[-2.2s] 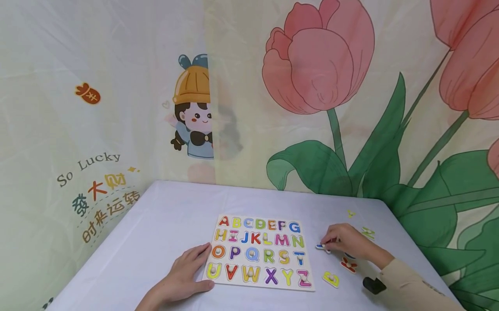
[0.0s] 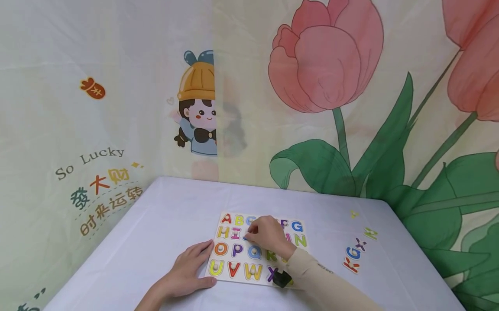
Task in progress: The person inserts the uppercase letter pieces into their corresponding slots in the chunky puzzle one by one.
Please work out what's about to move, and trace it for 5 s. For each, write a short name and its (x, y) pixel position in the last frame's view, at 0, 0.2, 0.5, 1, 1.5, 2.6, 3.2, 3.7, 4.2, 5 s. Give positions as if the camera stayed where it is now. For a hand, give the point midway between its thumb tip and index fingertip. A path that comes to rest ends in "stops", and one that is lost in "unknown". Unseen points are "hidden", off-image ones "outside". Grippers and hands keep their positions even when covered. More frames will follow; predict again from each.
blue letter G piece: (353, 253) (353, 253) (353, 253) (354, 253) (353, 253) (299, 225) stops
right hand: (245, 235) (258, 232) (306, 237) (352, 253) (353, 256) (300, 226) (294, 226) (302, 223) (351, 213) (354, 217)

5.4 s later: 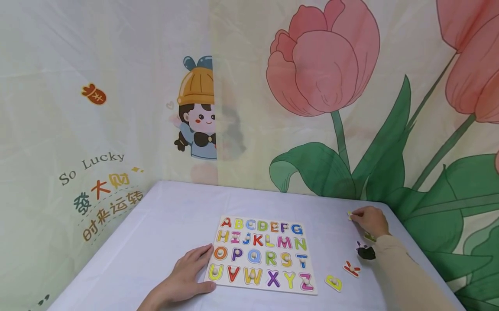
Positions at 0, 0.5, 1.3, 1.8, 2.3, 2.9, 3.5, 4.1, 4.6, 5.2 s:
yellow letter Y piece: (351, 216) (339, 217) (308, 254) (291, 277) stops
red letter K piece: (352, 269) (352, 269) (352, 269) (352, 269) (352, 269) (352, 269) (352, 269) (351, 268) (342, 262) (287, 240)
right hand: (352, 219) (339, 220) (306, 255) (290, 280) (286, 281) (287, 282) (346, 267) (348, 272) (339, 265) (285, 242)

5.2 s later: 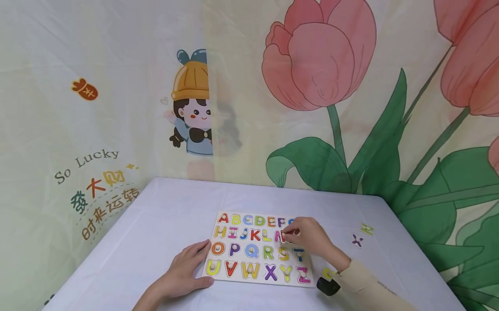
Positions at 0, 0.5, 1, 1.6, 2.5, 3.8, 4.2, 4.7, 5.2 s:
red letter K piece: (285, 235) (260, 233) (255, 235) stops
purple letter X piece: (357, 240) (357, 240) (357, 240) (357, 240) (357, 240) (349, 240) stops
right hand: (282, 238) (257, 234) (250, 235) (252, 232) (355, 238) (351, 243) stops

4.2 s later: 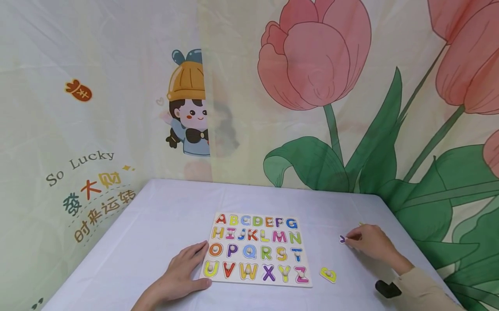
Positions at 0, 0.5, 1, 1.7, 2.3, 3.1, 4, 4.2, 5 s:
purple letter X piece: (344, 239) (346, 241) (346, 241) (313, 244) (277, 265) (267, 272) stops
yellow letter B piece: (328, 275) (328, 275) (328, 275) (328, 275) (328, 275) (328, 275) (328, 275) (328, 274) (317, 261)
right hand: (346, 242) (345, 241) (344, 241) (312, 245) (275, 267) (264, 274) (312, 265) (321, 273) (314, 262)

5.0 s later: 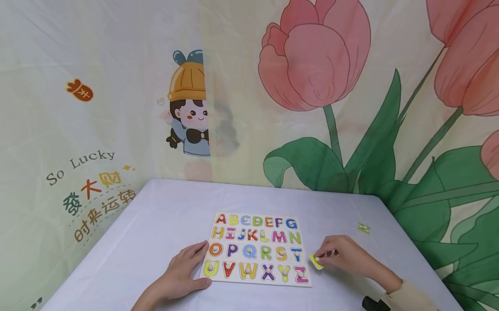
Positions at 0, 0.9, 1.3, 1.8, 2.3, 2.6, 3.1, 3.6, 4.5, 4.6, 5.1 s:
yellow letter B piece: (317, 261) (243, 220) (234, 219) stops
green letter N piece: (364, 228) (364, 228) (364, 228) (364, 228) (364, 228) (364, 228) (364, 228) (364, 229) (339, 229) (332, 229) (303, 236)
right hand: (313, 262) (241, 219) (231, 218) (230, 220) (247, 216) (296, 218) (361, 224) (365, 229) (340, 229) (333, 230) (304, 237)

